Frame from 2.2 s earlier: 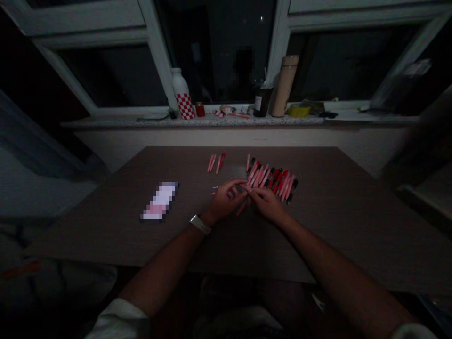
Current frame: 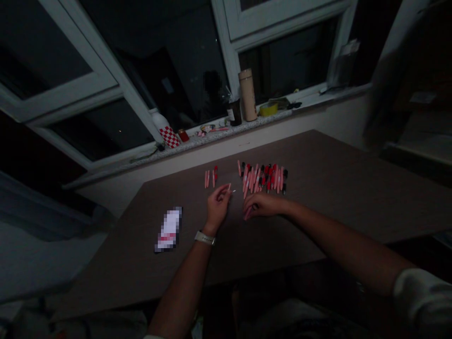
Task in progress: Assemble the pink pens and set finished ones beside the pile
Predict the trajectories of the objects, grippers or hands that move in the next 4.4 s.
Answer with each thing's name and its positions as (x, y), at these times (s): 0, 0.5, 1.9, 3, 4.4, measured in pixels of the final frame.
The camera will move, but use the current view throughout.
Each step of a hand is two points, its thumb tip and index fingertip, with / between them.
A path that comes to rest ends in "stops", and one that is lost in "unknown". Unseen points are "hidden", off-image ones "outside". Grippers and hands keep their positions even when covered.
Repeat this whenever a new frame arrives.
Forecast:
pink pen barrel: (247, 213) (243, 210) (243, 191) stops
left hand: (232, 191)/(230, 186) (230, 192)/(230, 191) (237, 195)/(236, 194) (224, 199)/(223, 198) (210, 196)/(214, 197)
right hand: (248, 220)/(243, 217) (241, 213)/(242, 211) (246, 184)/(253, 183) (241, 194)/(246, 190) (240, 196)/(243, 193)

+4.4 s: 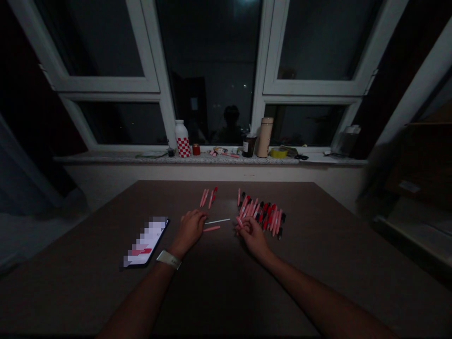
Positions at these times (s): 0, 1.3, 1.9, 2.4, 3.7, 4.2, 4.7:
pink pen barrel: (240, 223) (234, 225) (236, 218) (241, 219) (244, 215) (242, 217) (240, 218)
thin white pen refill: (218, 221) (219, 221) (217, 216) (225, 219) stops
left hand: (205, 217)/(208, 219) (209, 222)/(209, 223) (204, 218)/(207, 222) (215, 218)/(216, 221) (215, 216)/(216, 217) stops
right hand: (236, 227)/(240, 224) (234, 230)/(234, 228) (232, 220)/(234, 222) (233, 219)/(234, 221) (242, 213)/(242, 221) (240, 215)/(240, 222) (238, 215)/(238, 227)

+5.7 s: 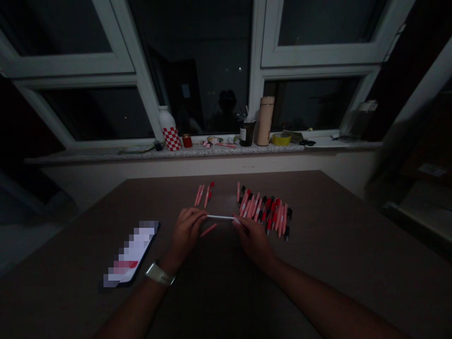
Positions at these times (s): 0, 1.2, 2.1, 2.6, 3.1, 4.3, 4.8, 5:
pink pen barrel: (237, 221) (232, 226) (234, 222) (233, 226) (232, 231) (226, 232) stops
pink pen grip section: (208, 230) (207, 218) (206, 216) (205, 215) (214, 224) (215, 228) stops
thin white pen refill: (220, 218) (222, 219) (225, 215) (221, 220) (226, 228) hidden hidden hidden
left hand: (203, 216)/(208, 215) (214, 224)/(211, 212) (206, 216)/(207, 217) (204, 215)/(207, 215) (215, 224)/(216, 222) (221, 231)/(218, 226) (217, 225)/(215, 233) (218, 228)/(218, 228)
right hand: (234, 223)/(229, 217) (231, 228)/(228, 232) (233, 222)/(230, 227) (232, 226)/(228, 232) (231, 231)/(224, 231) (228, 232)/(225, 238) stops

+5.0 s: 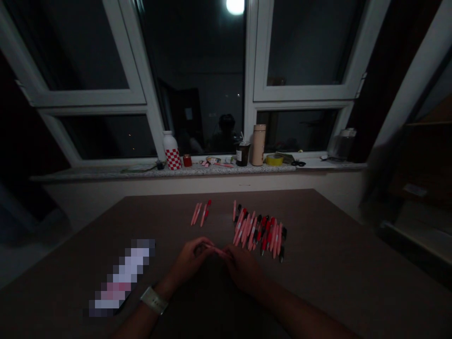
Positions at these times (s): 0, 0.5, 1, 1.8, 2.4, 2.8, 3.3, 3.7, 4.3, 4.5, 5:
pink pen barrel: (224, 253) (222, 253) (223, 256) (224, 256) (226, 254) (228, 254) (232, 241) (234, 241) (197, 206) (194, 205) (197, 207)
pink pen grip section: (213, 249) (211, 248) (212, 252) (213, 251) (212, 247) (212, 247) (212, 244) (214, 247) (191, 220) (190, 215) (193, 215)
left hand: (214, 247)/(214, 248) (214, 246)/(215, 250) (214, 246)/(213, 254) (216, 250)/(218, 252) (213, 245)/(213, 248) (213, 246)/(213, 249) (212, 243)/(212, 247) (215, 247)/(218, 247) (189, 224)/(189, 223) (189, 220)/(189, 220) (191, 217)/(187, 217)
right hand: (222, 254)/(221, 257) (222, 255)/(220, 257) (220, 257)/(220, 258) (224, 249)/(223, 264) (222, 251)/(220, 258) (221, 251)/(220, 260) (241, 230)/(230, 236) (242, 230)/(232, 237) (232, 239)/(225, 240) (230, 243)/(223, 245) (227, 248)/(221, 251)

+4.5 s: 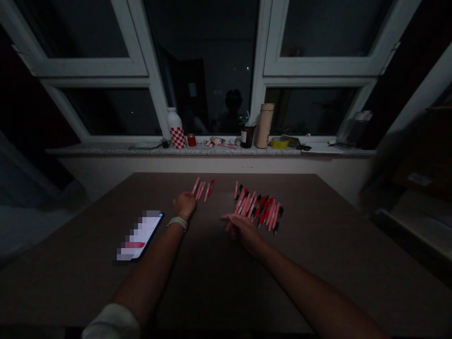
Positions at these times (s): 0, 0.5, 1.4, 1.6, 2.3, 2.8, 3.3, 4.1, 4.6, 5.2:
pink pen barrel: (237, 186) (237, 186) (237, 186) (234, 185) (231, 182) (234, 214) (235, 214) (234, 216) (239, 213) (238, 213)
pink pen grip with refill: (235, 195) (235, 195) (235, 195) (233, 191) (227, 190) (212, 220) (214, 220) (215, 220) (218, 217) (220, 217)
left hand: (192, 195)/(192, 196) (194, 193)/(191, 193) (240, 191)/(231, 194) (240, 192)/(231, 194) (231, 191)/(227, 200) (221, 221)/(220, 221) (223, 222)/(220, 227) (217, 217)/(212, 232) (222, 223)/(218, 218) (218, 217)/(216, 229)
right hand: (229, 216)/(223, 217) (226, 219)/(221, 222) (224, 223)/(222, 225) (224, 223)/(222, 225) (225, 222)/(222, 225) (232, 213)/(235, 221) (233, 212)/(235, 222) (229, 215)/(230, 222) (233, 213)/(232, 216) (232, 212)/(232, 220)

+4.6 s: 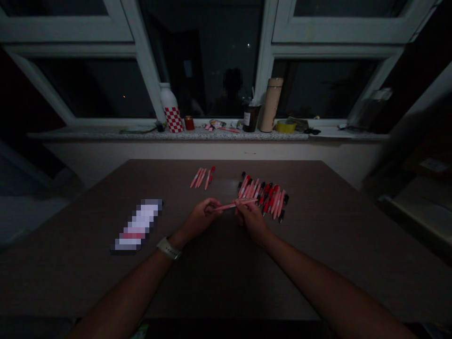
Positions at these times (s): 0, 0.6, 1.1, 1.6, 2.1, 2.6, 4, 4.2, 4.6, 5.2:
pink pen barrel: (246, 202) (244, 203) (247, 201) (248, 201) (248, 201) (247, 201) (254, 200) (255, 200) (255, 200) (250, 201)
pink pen grip with refill: (224, 207) (225, 208) (225, 206) (224, 205) (225, 206) (225, 206) (218, 201) (216, 201) (214, 202) (211, 201)
left hand: (224, 212)/(220, 207) (221, 205)/(218, 218) (222, 207)/(219, 205) (218, 202)/(217, 213) (221, 206)/(219, 213) (223, 207)/(221, 212) (216, 201)/(216, 201) (214, 200)/(214, 199) (214, 198)/(214, 199) (210, 195)/(211, 198)
right hand: (236, 201)/(235, 205) (235, 201)/(235, 209) (238, 200)/(235, 203) (239, 200)/(236, 203) (239, 199)/(235, 203) (238, 199)/(235, 203) (244, 196)/(244, 205) (247, 195)/(247, 204) (246, 197)/(248, 207) (242, 198)/(243, 207)

